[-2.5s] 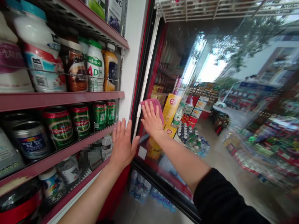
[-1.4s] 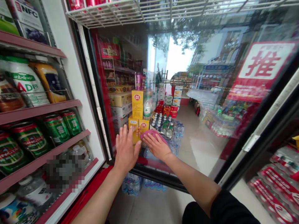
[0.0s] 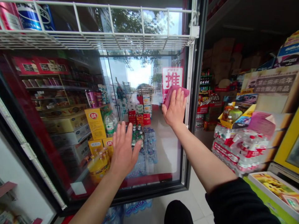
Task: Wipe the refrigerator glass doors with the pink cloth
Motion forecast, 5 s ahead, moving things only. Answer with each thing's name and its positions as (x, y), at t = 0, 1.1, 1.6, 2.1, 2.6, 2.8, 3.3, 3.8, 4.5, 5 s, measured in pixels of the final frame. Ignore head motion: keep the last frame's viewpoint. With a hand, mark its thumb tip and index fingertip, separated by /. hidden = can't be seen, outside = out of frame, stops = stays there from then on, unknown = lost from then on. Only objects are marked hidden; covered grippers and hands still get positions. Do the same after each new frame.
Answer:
pink cloth: (175, 96) (176, 134) (158, 202) outside outside outside outside outside outside outside
left hand: (139, 141)/(131, 124) (140, 162)/(131, 146) (139, 223)/(140, 214) outside outside outside outside outside outside outside
right hand: (163, 105)/(174, 91) (170, 144)/(174, 130) (167, 200)/(161, 189) outside outside outside outside/(155, 223) (153, 215)/outside outside outside

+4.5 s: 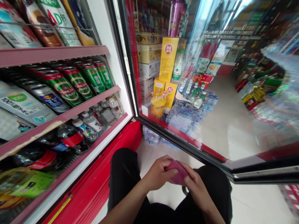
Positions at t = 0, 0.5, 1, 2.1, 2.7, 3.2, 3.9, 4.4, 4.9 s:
pink cloth: (177, 172) (173, 158) (134, 102) (158, 35) (141, 28) (203, 25) (267, 6) outside outside
left hand: (178, 171)/(177, 175) (160, 154)/(162, 156) (124, 95)/(136, 93) (165, 46)/(159, 21) (157, 29)/(138, 13) (211, 46)/(219, 3) (274, 41)/outside outside unknown
right hand: (183, 172)/(176, 163) (172, 158)/(173, 155) (150, 141)/(151, 126) (165, 63)/(162, 39) (195, 49)/(187, 25) (218, 66)/(226, 35) (285, 72)/outside outside outside

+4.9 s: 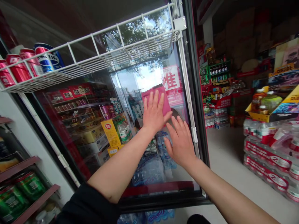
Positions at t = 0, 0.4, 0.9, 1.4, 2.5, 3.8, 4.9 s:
pink cloth: (156, 103) (178, 118) (174, 103) (179, 124) (126, 136) (71, 149) (116, 146)
left hand: (170, 112)/(164, 95) (178, 133)/(188, 121) (187, 114)/(185, 96) (184, 134)/(192, 123) (137, 142)/(130, 128) (73, 142)/(60, 146) (121, 140)/(106, 143)
right hand: (167, 137)/(166, 124) (174, 139)/(172, 126) (176, 141)/(176, 129) (175, 148)/(173, 133) (135, 151)/(131, 139) (129, 156)/(126, 145) (157, 158)/(157, 145)

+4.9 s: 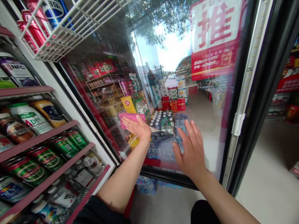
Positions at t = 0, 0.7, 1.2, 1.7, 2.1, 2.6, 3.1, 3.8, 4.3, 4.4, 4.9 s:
pink cloth: (132, 121) (199, 108) (209, 112) (174, 119) (154, 120) (140, 122) (129, 124) (97, 109) (89, 96) (90, 98) (93, 107)
left hand: (136, 117)/(123, 117) (219, 118)/(210, 97) (220, 126)/(223, 106) (183, 131)/(182, 115) (162, 133)/(159, 117) (148, 134)/(144, 119) (137, 134)/(133, 120) (108, 110)/(94, 101) (88, 93)/(77, 92) unknown
right hand: (174, 143)/(176, 129) (201, 151)/(206, 135) (195, 155)/(197, 138) (168, 151)/(167, 136) (150, 150)/(146, 136) (141, 149)/(135, 137) (136, 149)/(131, 137) (136, 147)/(134, 137) (138, 148)/(137, 139) (137, 149)/(137, 140) (137, 151)/(136, 142)

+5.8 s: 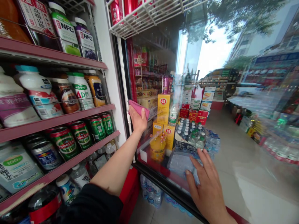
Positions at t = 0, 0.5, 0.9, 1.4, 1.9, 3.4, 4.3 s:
pink cloth: (139, 110) (140, 116) (140, 119) (140, 123) hidden outside outside
left hand: (143, 109)/(131, 105) (143, 115)/(132, 111) (144, 118)/(132, 114) (143, 121)/(132, 117) unknown
right hand: (187, 171)/(189, 158) (185, 171)/(186, 158) (184, 172)/(185, 158) (184, 174)/(184, 160) (192, 196)/(191, 179) outside outside

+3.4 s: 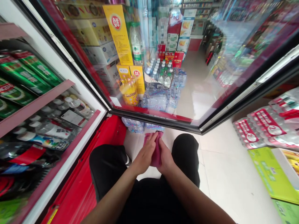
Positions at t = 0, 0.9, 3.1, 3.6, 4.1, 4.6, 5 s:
pink cloth: (155, 148) (153, 156) hidden (136, 131) hidden (87, 18) (83, 36)
left hand: (153, 141)/(157, 133) (150, 152)/(150, 151) unknown
right hand: (160, 137)/(151, 138) (161, 140)/(147, 144) unknown

